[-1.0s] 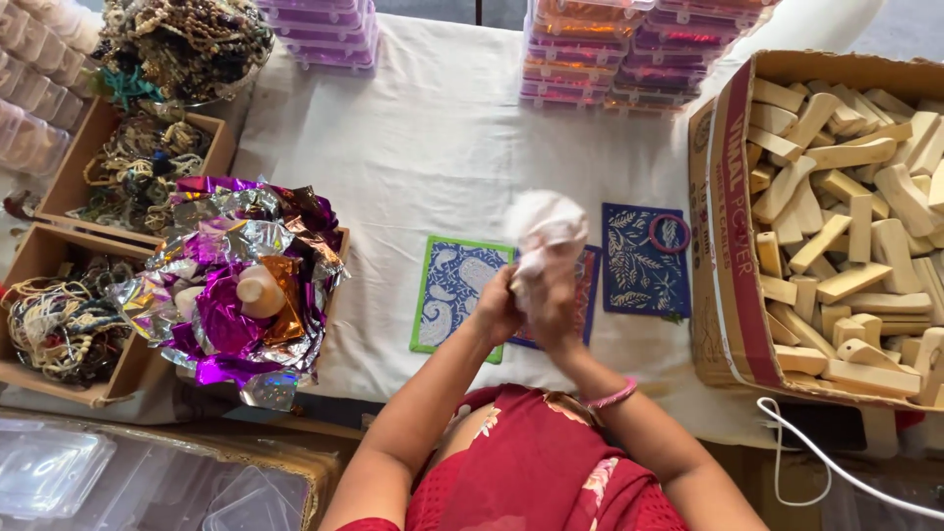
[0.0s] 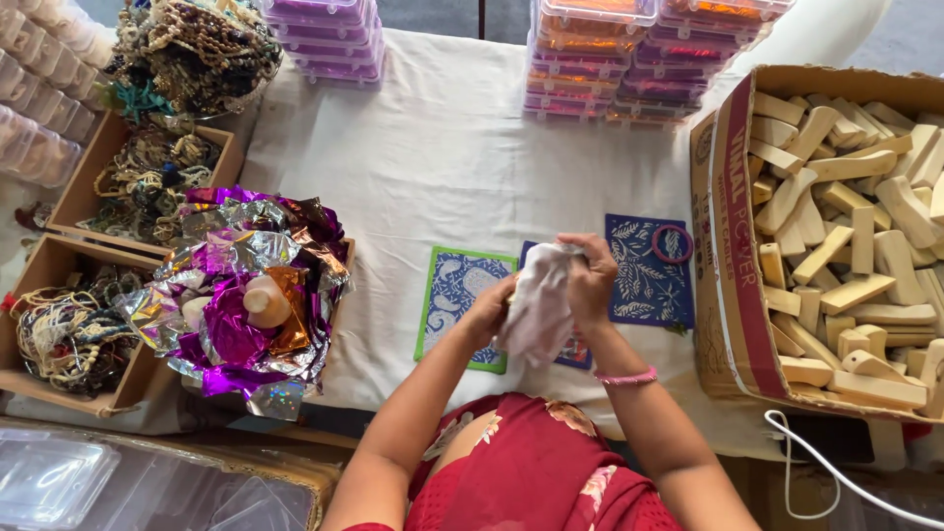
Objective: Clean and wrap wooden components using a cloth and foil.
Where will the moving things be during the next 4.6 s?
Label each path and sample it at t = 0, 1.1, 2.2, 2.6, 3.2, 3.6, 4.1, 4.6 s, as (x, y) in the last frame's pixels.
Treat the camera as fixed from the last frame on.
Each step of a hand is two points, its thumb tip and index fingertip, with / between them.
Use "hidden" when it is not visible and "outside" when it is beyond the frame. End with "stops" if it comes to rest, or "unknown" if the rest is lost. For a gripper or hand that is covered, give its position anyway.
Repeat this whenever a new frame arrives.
white cloth: (540, 302) (524, 301) (553, 292) (541, 290) (551, 289) (572, 296) (550, 274) (510, 306)
small stack of wooden blocks: hidden (508, 269) (519, 286) (514, 290) (502, 291) (532, 286) (522, 269) (511, 251)
left hand: (514, 277)/(526, 271) (522, 260)/(502, 232) (522, 303)/(515, 274) (515, 305)/(493, 253) (505, 304)/(487, 252) (516, 305)/(514, 262) (554, 273)/(565, 270) (523, 253)/(508, 231)
right hand: (563, 266)/(552, 249) (540, 287)/(531, 264) (548, 304)/(535, 281) (529, 290)/(528, 264) (512, 290)/(516, 260) (569, 257)/(575, 254) (545, 281)/(553, 252) (535, 285)/(534, 265)

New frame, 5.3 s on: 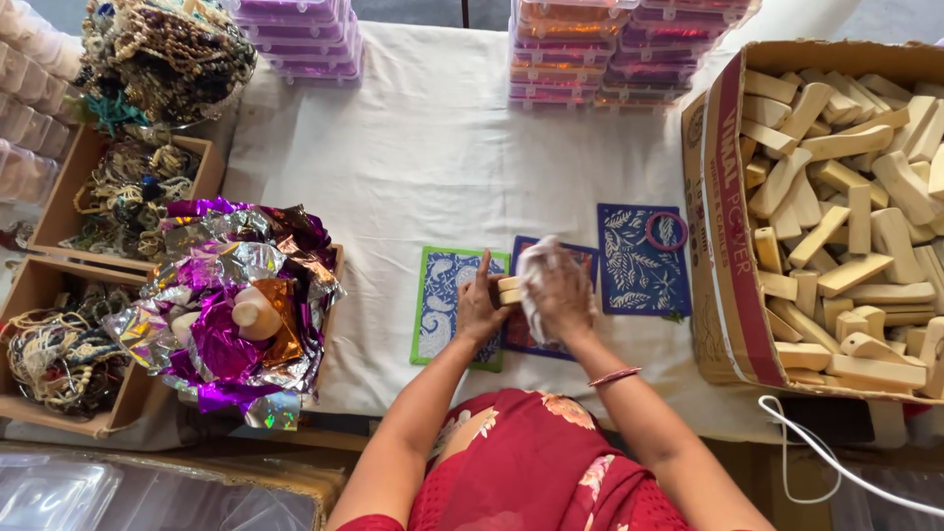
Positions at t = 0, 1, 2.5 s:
white cloth: (538, 277) (565, 283) (535, 290)
small stack of wooden blocks: (510, 289) (539, 283) (520, 300)
left hand: (513, 309)/(484, 253) (543, 280)/(546, 257) (517, 318)/(501, 289)
right hand: (520, 292)/(535, 254) (573, 302)/(567, 275) (546, 308)/(530, 286)

